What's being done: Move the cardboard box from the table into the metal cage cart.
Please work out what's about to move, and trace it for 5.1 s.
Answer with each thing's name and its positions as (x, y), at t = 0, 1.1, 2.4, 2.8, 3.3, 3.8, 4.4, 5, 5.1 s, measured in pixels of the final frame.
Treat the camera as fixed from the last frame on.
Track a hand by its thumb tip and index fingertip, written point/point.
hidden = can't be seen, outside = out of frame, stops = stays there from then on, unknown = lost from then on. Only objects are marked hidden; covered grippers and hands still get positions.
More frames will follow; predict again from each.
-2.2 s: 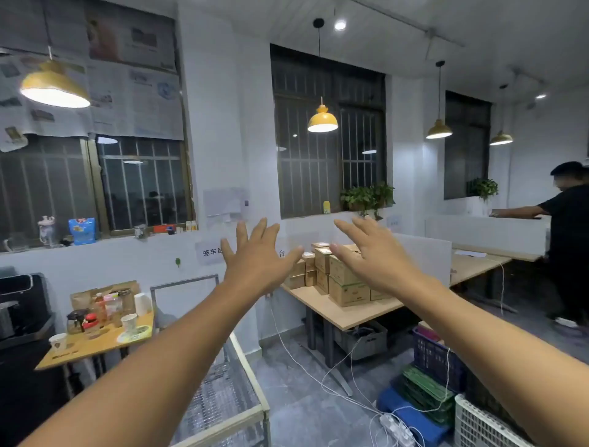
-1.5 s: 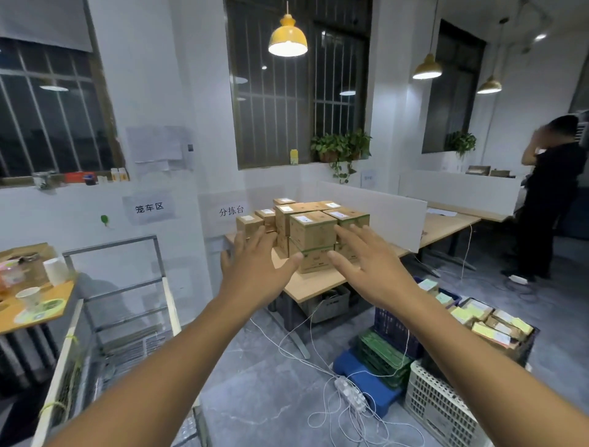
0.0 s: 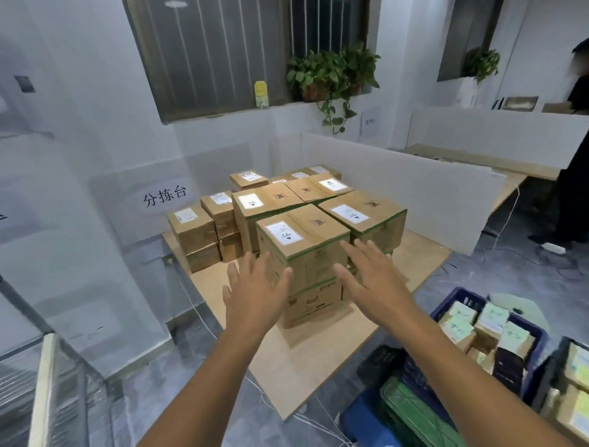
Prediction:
cardboard box with HEAVY label: (304, 245) (300, 237) (96, 359) outside outside outside outside outside outside
left hand: (287, 266)/(268, 250) (298, 245)/(276, 233) (102, 399)/(43, 397) outside outside outside outside outside outside
right hand: (339, 262)/(343, 238) (318, 233)/(322, 218) (149, 351)/(146, 310) outside outside outside outside outside outside

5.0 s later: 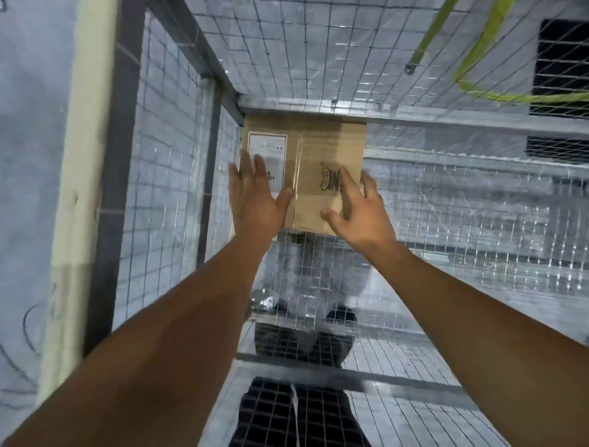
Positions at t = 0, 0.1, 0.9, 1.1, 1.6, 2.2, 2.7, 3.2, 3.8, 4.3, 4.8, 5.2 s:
cardboard box with HEAVY label: (304, 173) (289, 171) stops
right hand: (322, 208)/(345, 164) (333, 212)/(356, 166) unknown

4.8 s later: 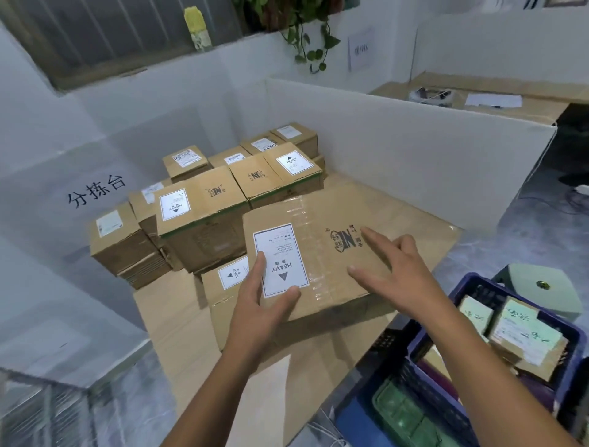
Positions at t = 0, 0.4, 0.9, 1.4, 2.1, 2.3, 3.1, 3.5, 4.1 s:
cardboard box with HEAVY label: (313, 258) (140, 326) outside outside outside outside outside outside outside
left hand: (298, 287)/(260, 250) (94, 406)/(30, 359) outside outside outside outside outside outside outside
right hand: (351, 268)/(364, 225) (181, 335)/(193, 275) outside outside outside outside outside outside outside

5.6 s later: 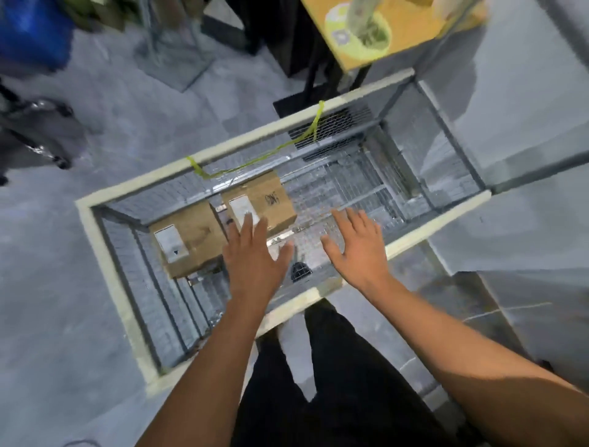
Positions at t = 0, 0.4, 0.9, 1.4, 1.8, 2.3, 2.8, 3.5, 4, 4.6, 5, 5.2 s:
left hand: (289, 240)/(262, 216) (397, 282)/(369, 229) outside outside outside outside outside outside unknown
right hand: (325, 235)/(335, 212) (428, 278)/(447, 243) outside outside outside outside outside outside unknown

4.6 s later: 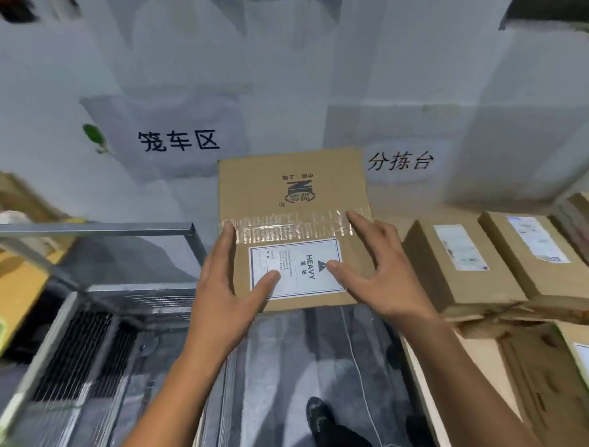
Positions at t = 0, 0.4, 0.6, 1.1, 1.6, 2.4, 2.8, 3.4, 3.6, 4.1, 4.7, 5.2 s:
cardboard box with HEAVY label: (294, 230) (188, 269) (126, 333) (48, 405) (100, 417) (112, 428) (108, 430) (101, 427) stops
left hand: (275, 274)/(227, 221) (183, 309)/(121, 290) (124, 375)/(47, 384) (34, 440)/outside (97, 434)/outside (117, 439)/outside (116, 440)/outside (93, 446)/outside (78, 438)/(52, 441) (163, 334)/(141, 311) outside/(542, 345) outside
right hand: (331, 263)/(349, 209) (223, 275)/(216, 231) (161, 319)/(142, 284) (64, 385)/(51, 351) (108, 402)/(96, 381) (131, 412)/(114, 398) (124, 414)/(113, 399) (100, 416)/(104, 396) (97, 404)/(109, 379) (215, 332)/(222, 301) outside outside

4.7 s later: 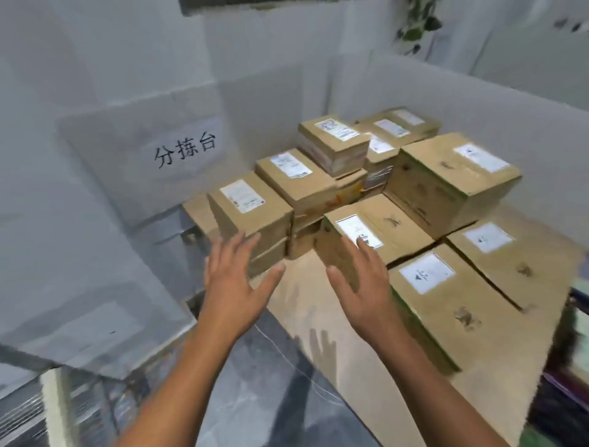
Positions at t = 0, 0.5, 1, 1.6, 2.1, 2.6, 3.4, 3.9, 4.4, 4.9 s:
cardboard box with HEAVY label: (454, 182) (454, 182) (454, 182) (448, 175) (452, 174) (535, 203) (250, 117) outside outside outside
left hand: (279, 263)/(258, 233) (405, 238)/(396, 216) (427, 172)/(426, 159) (430, 159)/(424, 139) (426, 174)/(419, 137) (514, 227)/(500, 162) (224, 187)/(156, 109) outside outside outside
right hand: (334, 268)/(347, 234) (450, 271)/(469, 256) (448, 203)/(473, 192) (455, 183)/(479, 173) (455, 191)/(493, 177) (573, 248)/outside (304, 169)/(338, 105) outside outside outside

